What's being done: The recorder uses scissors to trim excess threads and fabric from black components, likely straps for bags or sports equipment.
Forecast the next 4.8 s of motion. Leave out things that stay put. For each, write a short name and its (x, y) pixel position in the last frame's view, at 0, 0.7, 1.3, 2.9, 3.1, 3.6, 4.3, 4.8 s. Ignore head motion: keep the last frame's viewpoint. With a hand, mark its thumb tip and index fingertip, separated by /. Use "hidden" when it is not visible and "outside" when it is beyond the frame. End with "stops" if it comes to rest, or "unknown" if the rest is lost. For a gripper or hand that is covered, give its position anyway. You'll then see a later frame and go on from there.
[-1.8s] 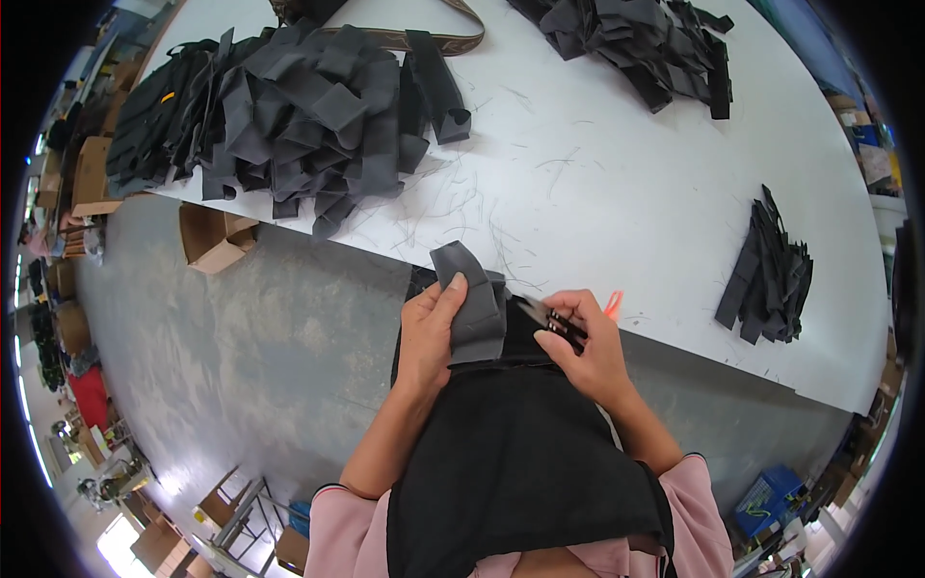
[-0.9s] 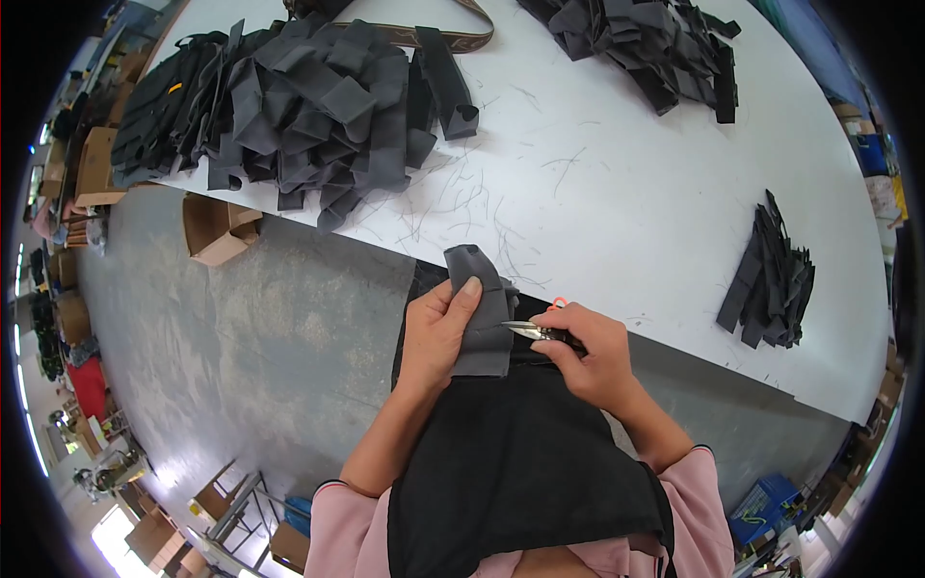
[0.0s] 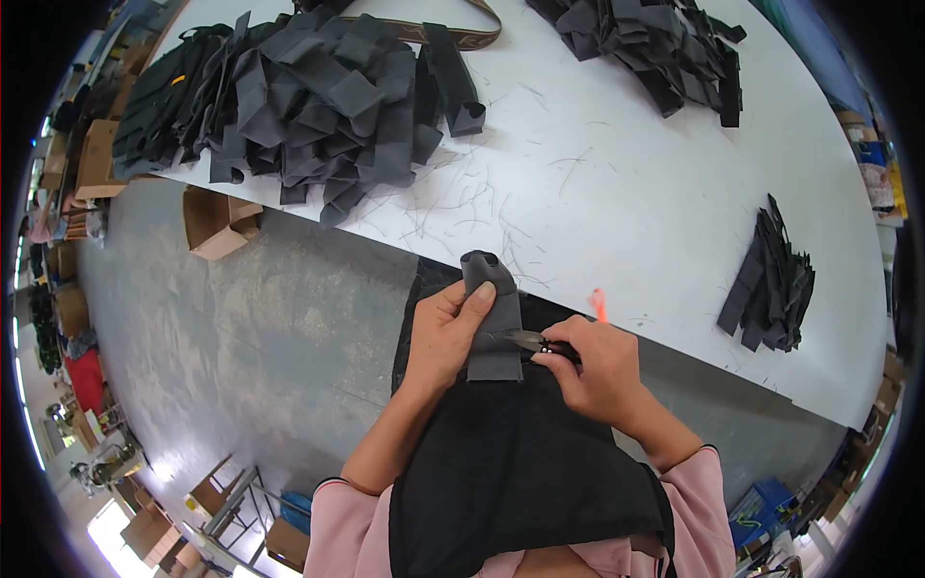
dark gray fabric strap with loops: (496, 318) (504, 319) (543, 283) (571, 190) (574, 192) (535, 234) (497, 302) (494, 319)
black thread snips with orange loop: (541, 344) (545, 348) (613, 328) (603, 249) (605, 221) (570, 225) (559, 282) (558, 287)
left hand: (490, 285)/(504, 286) (501, 286)/(514, 291) (538, 326)/(521, 324) (574, 225)/(561, 177) (563, 226)/(551, 182) (515, 237)/(520, 223) (477, 223)/(494, 267) (486, 231)/(506, 278)
right hand: (540, 353)/(553, 336) (538, 356)/(552, 342) (598, 317)/(603, 314) (574, 257)/(574, 231) (573, 224)/(594, 175) (574, 238)/(562, 207) (552, 292)/(562, 258) (553, 297)/(554, 272)

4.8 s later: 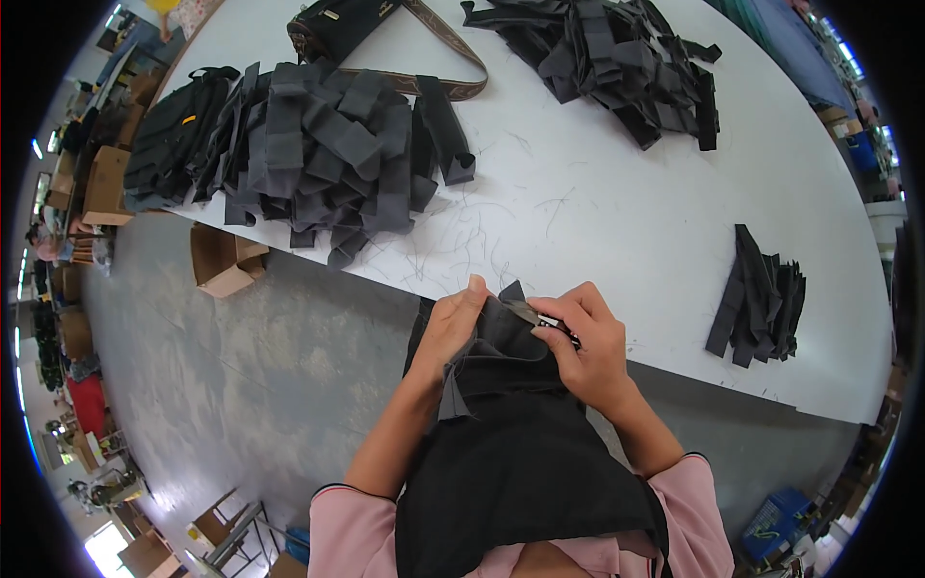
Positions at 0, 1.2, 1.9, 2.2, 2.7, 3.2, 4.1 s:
black thread snips with orange loop: (542, 319) (528, 332) (542, 334) (547, 335) (535, 342) (542, 346) (547, 343)
left hand: (477, 272)/(497, 314) (486, 284)/(499, 322) (491, 285)/(504, 324) (493, 290)/(504, 326) (495, 296)/(505, 333) (490, 299)/(505, 336) (486, 301)/(503, 338)
right hand: (539, 329)/(538, 306) (528, 344)/(527, 320) (544, 343)/(543, 322) (548, 345)/(546, 325) (547, 350)/(541, 333) (552, 353)/(546, 335) (549, 357)/(544, 339)

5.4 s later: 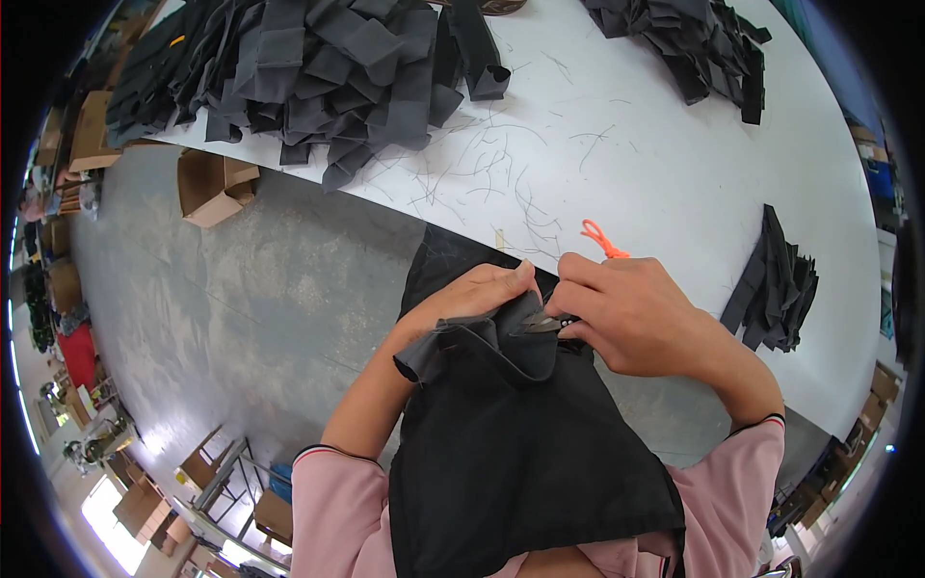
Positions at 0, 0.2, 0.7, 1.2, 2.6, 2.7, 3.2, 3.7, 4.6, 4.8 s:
dark gray fabric strap with loops: (488, 338) (488, 339) (485, 346) (489, 344) (489, 346) (504, 334) (533, 278) (530, 269) (504, 247) (505, 251)
black thread snips with orange loop: (554, 324) (550, 328) (543, 334) (553, 334) (576, 313) (581, 372) (575, 294) (566, 284) (552, 293) (548, 292)
left hand: (532, 258)/(534, 313) (531, 262)/(533, 315) (535, 269)/(546, 316) (531, 267)/(535, 317) (519, 274)/(528, 315) (523, 273)/(529, 309) (514, 291)/(527, 255) (514, 290)/(519, 245) (510, 296)/(503, 252) (511, 299)/(505, 253)
right hand: (573, 330)/(570, 311) (571, 330)/(566, 314) (562, 339)/(556, 325) (573, 341)/(567, 325) (573, 335)/(561, 296) (562, 358)/(546, 325) (573, 289)/(568, 281) (567, 285)/(557, 273) (563, 307)/(570, 284) (561, 305)/(564, 284)

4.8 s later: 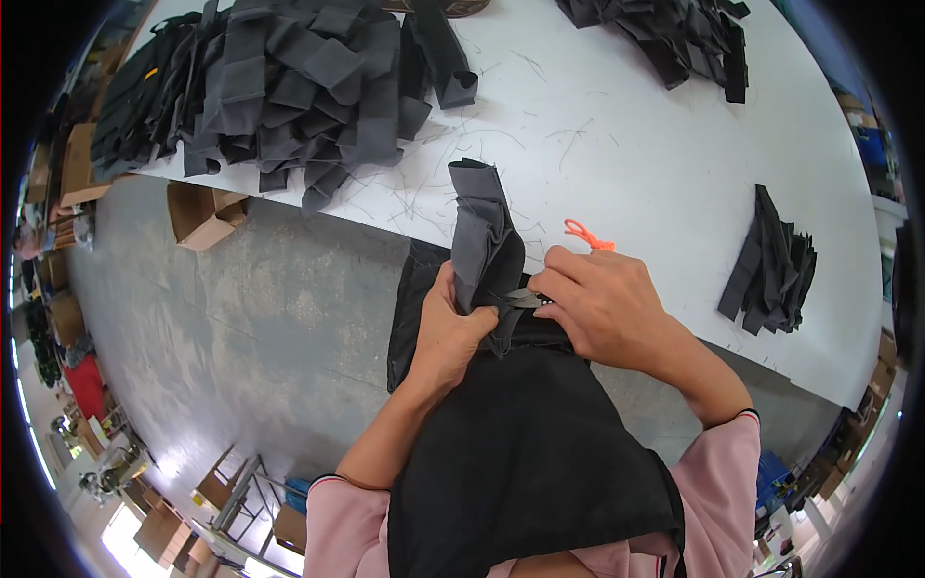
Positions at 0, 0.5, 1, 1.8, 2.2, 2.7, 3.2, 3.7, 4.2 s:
dark gray fabric strap with loops: (487, 260) (500, 266) (496, 263) (446, 224) (441, 227) (443, 235) (445, 234) (443, 222) (455, 228)
black thread snips with orange loop: (532, 299) (539, 306) (546, 294) (510, 308) (498, 314) (489, 323) (497, 331) (506, 287) (495, 296)
left hand: (496, 308)/(488, 262) (500, 319)/(499, 267) (498, 319)/(500, 261) (406, 221)/(470, 200) (402, 220)/(460, 191) (402, 228)/(458, 196) (406, 231)/(464, 201) (421, 243)/(463, 206) (431, 253)/(464, 226)
right hand: (547, 311)/(547, 291) (556, 311)/(551, 294) (559, 306)/(559, 289) (490, 320)/(503, 287) (505, 322)/(509, 297) (495, 330)/(495, 308) (502, 332)/(503, 310) (503, 291)/(507, 269) (505, 299)/(507, 282)

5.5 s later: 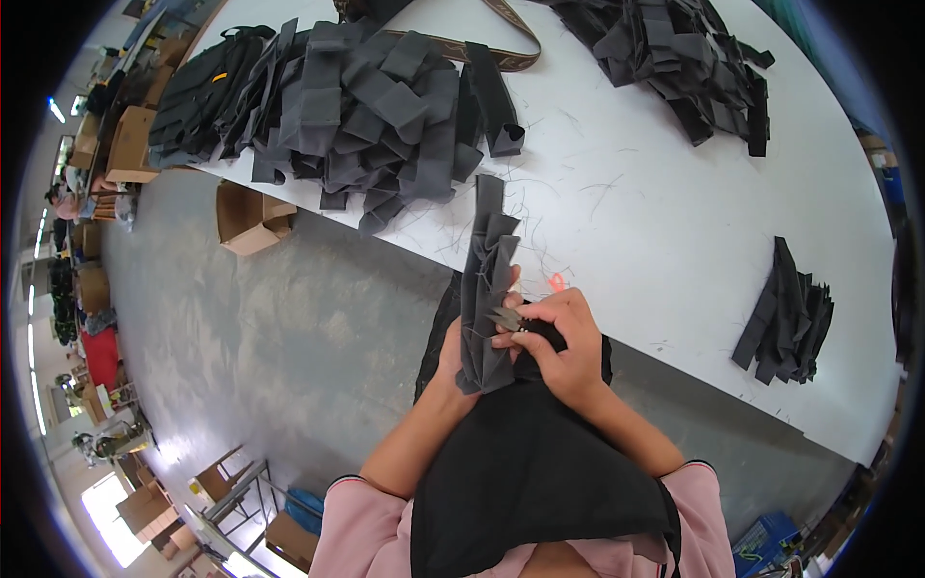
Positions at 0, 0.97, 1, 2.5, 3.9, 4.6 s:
dark gray fabric strap with loops: (487, 286) (502, 296) (503, 295) (509, 316) (540, 328) (542, 325)
black thread snips with orange loop: (520, 324) (514, 343) (520, 342) (569, 307) (600, 273) (609, 286)
left hand: (485, 293)/(513, 271) (500, 297)/(532, 284) (498, 297)/(529, 284) (516, 315)/(520, 289) (536, 320)/(570, 286) (546, 284)/(562, 254)
right hand: (517, 332)/(528, 314) (514, 351)/(518, 334) (514, 354)/(522, 333) (567, 314)/(571, 292) (566, 293)/(567, 283) (603, 284)/(611, 268)

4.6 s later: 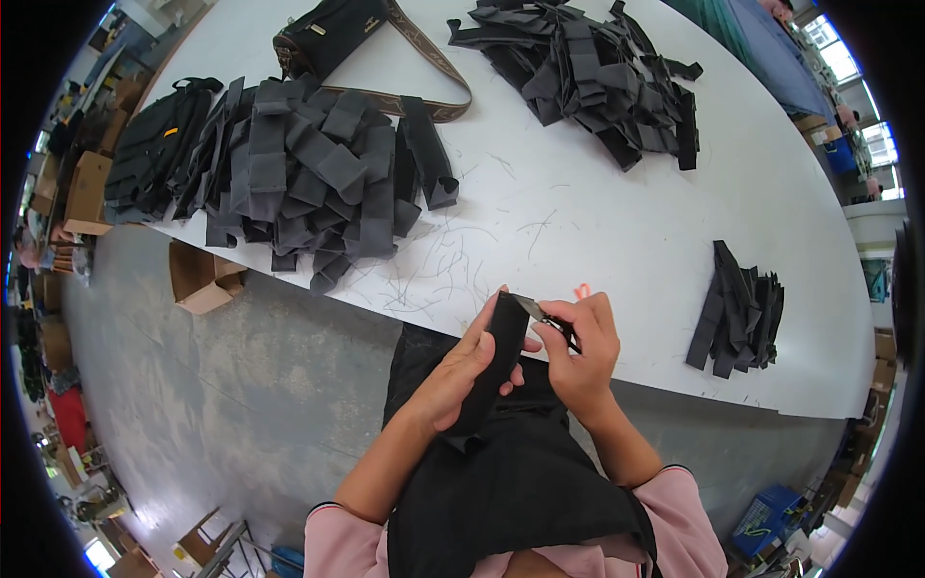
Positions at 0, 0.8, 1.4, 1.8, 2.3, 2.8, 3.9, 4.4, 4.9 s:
dark gray fabric strap with loops: (491, 364) (497, 345) (450, 351) (432, 346) (482, 355) (472, 361) stops
black thread snips with orange loop: (549, 321) (550, 316) (541, 323) (551, 321) (511, 294) (519, 344) (495, 349) (516, 360) (540, 353)
left hand: (490, 328)/(504, 296) (499, 339)/(508, 303) (495, 351)/(501, 305) (481, 344)/(484, 294) (495, 365)/(495, 330) (484, 347)/(481, 331) (489, 362)/(482, 334) (488, 366)/(488, 347) (481, 365)/(477, 347)
right hand: (544, 319)/(549, 304) (544, 320)/(551, 305) (541, 333)/(541, 318) (539, 330)/(544, 316) (495, 302)/(490, 303) (519, 351)/(524, 332) (503, 354)/(498, 337) (495, 364)/(500, 347) (505, 351)/(507, 341)

